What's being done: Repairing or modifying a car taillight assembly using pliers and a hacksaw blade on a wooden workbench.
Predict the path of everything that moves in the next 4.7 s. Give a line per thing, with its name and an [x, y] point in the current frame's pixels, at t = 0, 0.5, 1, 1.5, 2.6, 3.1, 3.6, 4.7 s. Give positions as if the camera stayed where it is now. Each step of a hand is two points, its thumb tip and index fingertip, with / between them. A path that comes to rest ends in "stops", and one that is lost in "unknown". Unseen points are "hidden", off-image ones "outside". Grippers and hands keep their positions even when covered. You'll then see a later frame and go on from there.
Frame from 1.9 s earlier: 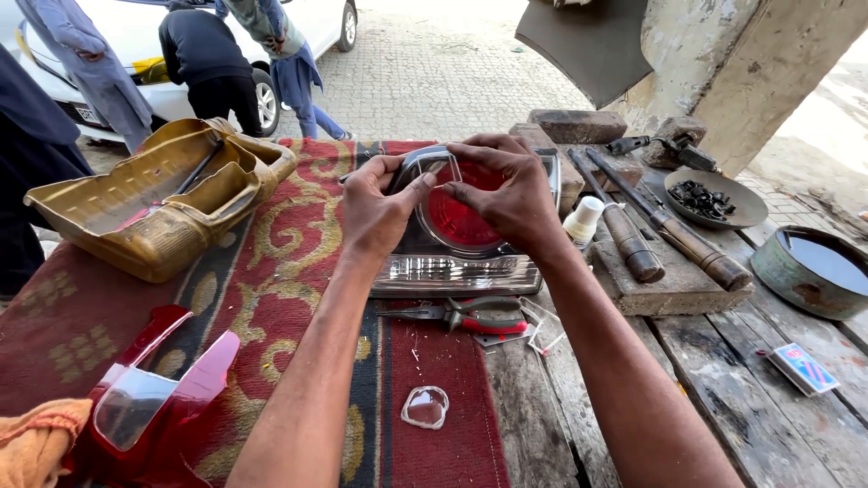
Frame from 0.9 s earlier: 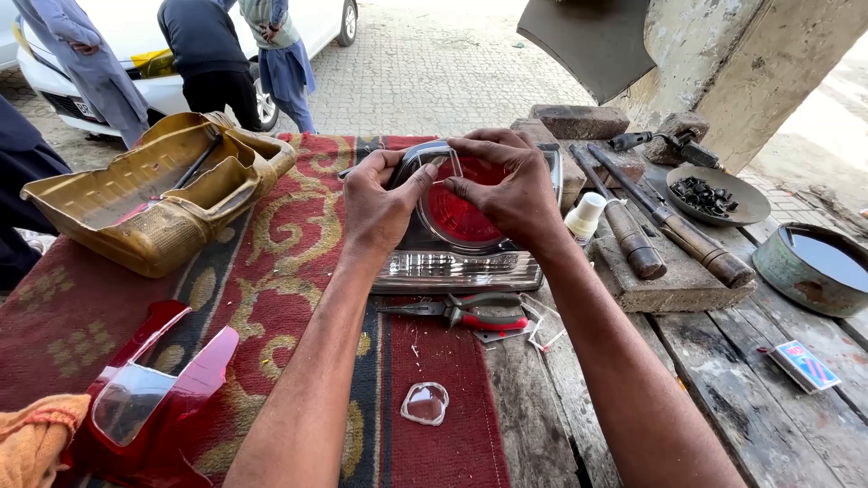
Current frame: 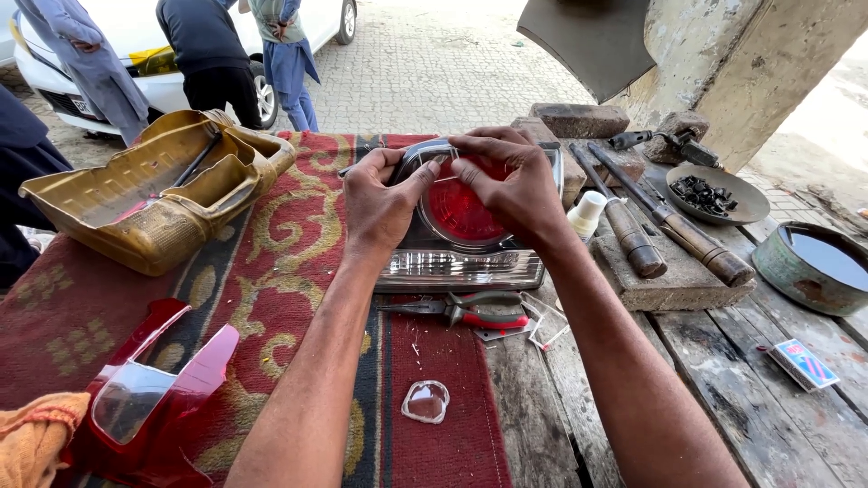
short grey cutter blade with red dot: [500, 333] [500, 333] [500, 333] [500, 333] hidden hidden [471, 297] [475, 150]
right hand: [452, 168]/[449, 140] [453, 160]/[457, 132] [454, 159]/[460, 137] [455, 159]/[462, 135] [492, 334]/[485, 340] [481, 335]/[478, 329] [471, 257]/[464, 257] [474, 157]/[479, 144]

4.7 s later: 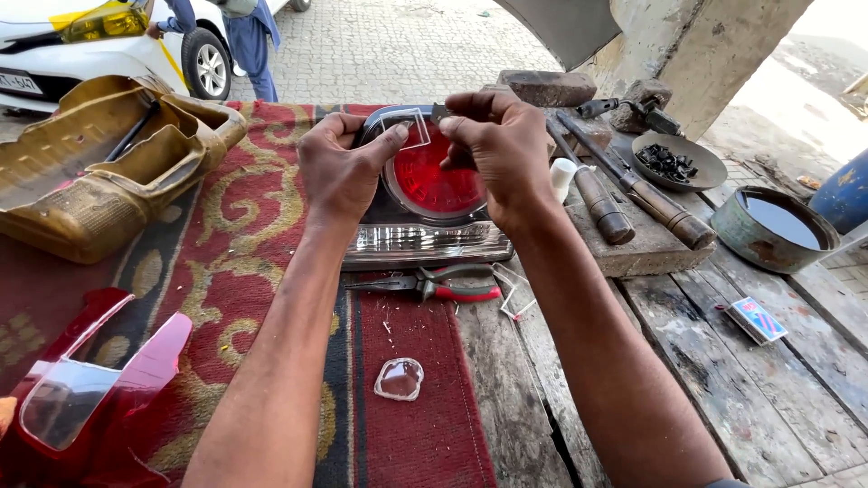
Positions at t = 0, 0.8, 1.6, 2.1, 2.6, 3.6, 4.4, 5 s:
short grey cutter blade with red dot: [442, 114] [429, 105] [421, 115] [418, 116] [419, 115] [416, 116] [419, 121] [421, 126]
right hand: [442, 122]/[446, 108] [431, 112]/[434, 91] [428, 125]/[425, 100] [428, 125]/[423, 100] [426, 124]/[423, 100] [428, 126]/[420, 101] [432, 135]/[421, 108] [435, 141]/[423, 116]

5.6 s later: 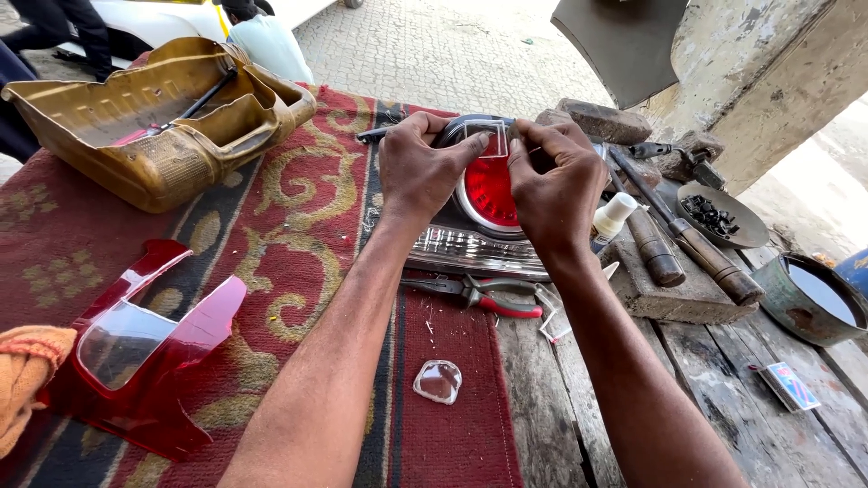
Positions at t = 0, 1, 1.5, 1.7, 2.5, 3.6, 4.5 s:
right hand: [517, 143]/[516, 119] [511, 132]/[512, 109] [511, 135]/[508, 111] [510, 136]/[507, 112] [512, 142]/[508, 118] [510, 156]/[505, 133] [508, 162]/[498, 140]

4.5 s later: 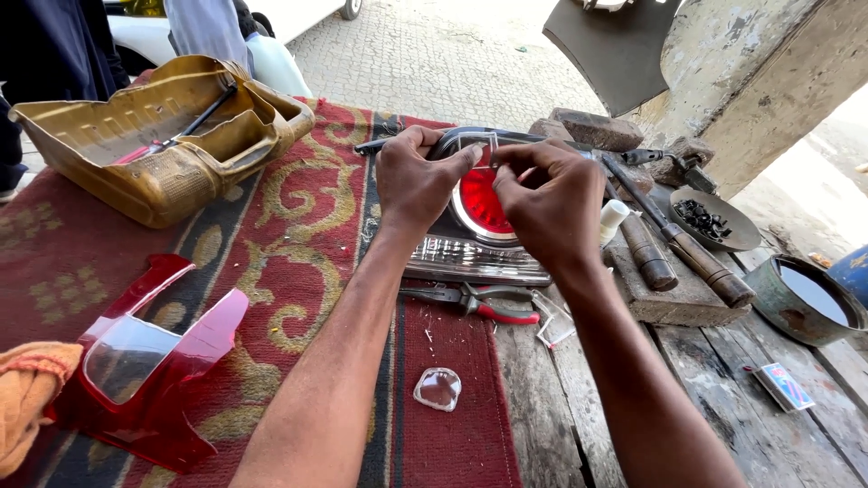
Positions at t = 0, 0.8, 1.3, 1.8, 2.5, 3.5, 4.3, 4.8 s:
small clear plastic lens piece: [475, 149] [487, 151] [488, 160] [504, 138] [525, 79] [476, 72] stops
long black hacksaw blade: [636, 195] [636, 195] [636, 195] [641, 211] [660, 16] [553, 115] [569, 109] [563, 111]
left hand: [478, 147]/[450, 137] [489, 152]/[473, 124] [487, 155]/[476, 140] [513, 143]/[502, 132] [530, 81]/[519, 61] [481, 68]/[470, 60] [487, 72]/[475, 66] [486, 71]/[475, 65]
right hand: [503, 174]/[493, 153] [645, 142]/[643, 147] [638, 214]/[635, 215] [652, 213]/[650, 221] [630, 114]/[623, 96] [568, 179]/[560, 185] [588, 165]/[577, 166] [587, 166]/[574, 169]

